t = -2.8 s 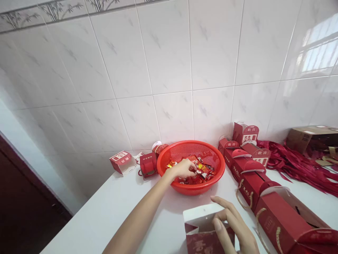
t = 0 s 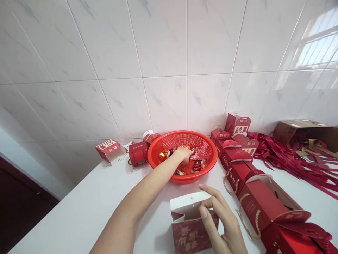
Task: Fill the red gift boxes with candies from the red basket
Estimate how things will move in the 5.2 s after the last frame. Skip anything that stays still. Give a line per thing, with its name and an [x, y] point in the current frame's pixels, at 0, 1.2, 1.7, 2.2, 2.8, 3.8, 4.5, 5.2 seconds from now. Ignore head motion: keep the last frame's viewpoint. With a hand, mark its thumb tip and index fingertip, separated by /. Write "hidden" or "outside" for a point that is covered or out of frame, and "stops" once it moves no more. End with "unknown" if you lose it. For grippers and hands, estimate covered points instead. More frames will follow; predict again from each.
dark red floral gift box: [193, 226] [194, 228] [194, 228] [194, 229] [194, 231] [198, 239] [203, 236] [206, 239]
right hand: [203, 207]/[199, 217] [203, 208]/[199, 217] [203, 207]/[200, 217] [204, 207]/[199, 217] [202, 208]/[198, 218] [215, 222]/[211, 227] [225, 218]/[220, 224] [228, 219]/[221, 228]

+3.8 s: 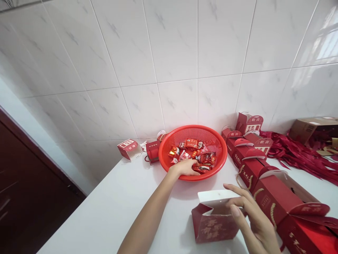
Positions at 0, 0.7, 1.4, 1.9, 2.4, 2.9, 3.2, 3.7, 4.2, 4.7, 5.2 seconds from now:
dark red floral gift box: [215, 219] [220, 218] [222, 219] [223, 219] [219, 211] [220, 213] [219, 214] [220, 216] stops
handful of red and gold wrapped candies: hidden hidden hidden [185, 150] [200, 165] [218, 216] stops
left hand: [199, 177]/[199, 167] [193, 163]/[196, 159] [194, 147]/[194, 145] [195, 153]/[190, 144] [208, 162]/[202, 147] [202, 169]/[208, 168] [180, 168]/[183, 170] [181, 169]/[185, 170] [187, 160]/[194, 158] [189, 170]/[193, 171] [198, 164]/[192, 166]
right hand: [231, 205]/[227, 211] [240, 204]/[235, 209] [242, 203]/[236, 211] [242, 205]/[236, 211] [228, 213]/[226, 198] [227, 212]/[223, 196] [229, 212]/[223, 197] [231, 211]/[223, 201] [230, 212]/[222, 202] [231, 211]/[222, 203] [232, 210]/[223, 205]

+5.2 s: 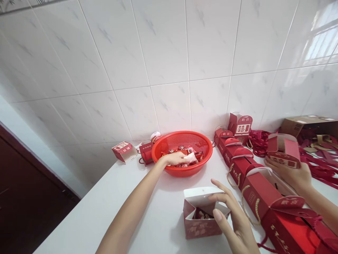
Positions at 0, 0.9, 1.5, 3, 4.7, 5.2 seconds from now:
dark red floral gift box: [204, 215] [205, 216] [205, 214] [222, 171] [289, 172] [289, 172]
small red gift box with white interior: [124, 152] [124, 152] [124, 152] [124, 152] [124, 152] [112, 154]
left hand: [190, 164]/[184, 167] [184, 168]/[187, 164] [190, 154]/[191, 154] [205, 149]/[211, 147] unknown
right hand: [215, 207]/[208, 203] [215, 209]/[209, 204] [215, 209]/[209, 203] [240, 208]/[247, 196] [212, 208]/[209, 208] [207, 207]/[205, 205]

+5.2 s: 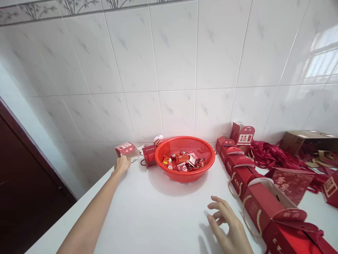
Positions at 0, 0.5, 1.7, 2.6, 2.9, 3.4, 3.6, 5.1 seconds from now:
small red gift box with white interior: [127, 152] [147, 166] [204, 215] [209, 206] [206, 206] stops
left hand: [128, 158]/[127, 159] [132, 148]/[135, 151] [197, 237]/[198, 182] [205, 231]/[202, 184] [194, 194]/[195, 180] [184, 176]/[192, 169] [186, 176]/[194, 171] [186, 159]/[183, 159]
right hand: [209, 212]/[206, 211] [214, 213]/[212, 198] [225, 220]/[219, 209] [211, 217]/[215, 188] [210, 220]/[213, 191] [208, 218]/[210, 195] [208, 218]/[210, 195] [206, 218]/[206, 204]

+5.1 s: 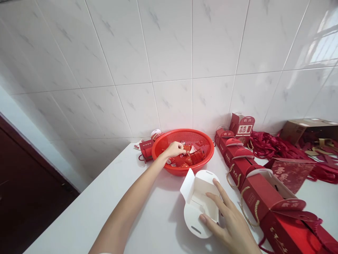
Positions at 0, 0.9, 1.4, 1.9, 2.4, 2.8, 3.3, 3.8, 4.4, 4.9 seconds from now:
left hand: [184, 153]/[180, 152] [173, 147]/[174, 149] [182, 150]/[182, 152] [184, 155]/[189, 147] [191, 148]/[181, 146] unknown

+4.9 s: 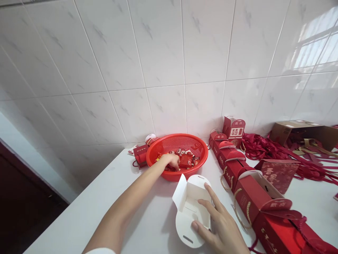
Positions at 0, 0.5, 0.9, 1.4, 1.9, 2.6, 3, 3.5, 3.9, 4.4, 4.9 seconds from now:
handful of red candy packets: hidden hidden [175, 153] [179, 154] [192, 205] [194, 211] stops
left hand: [179, 172]/[177, 168] [180, 156]/[181, 152] [178, 155]/[182, 150] [185, 141]/[190, 153] [197, 181]/[190, 185] [166, 171]/[169, 165] [167, 173]/[169, 170] [174, 158]/[175, 159] [172, 173]/[179, 170] [176, 174]/[178, 175] [174, 169]/[177, 169]
right hand: [195, 219]/[196, 204] [195, 219]/[195, 204] [195, 218]/[196, 204] [195, 219]/[197, 199] [196, 219]/[202, 188] [196, 219]/[200, 191] stops

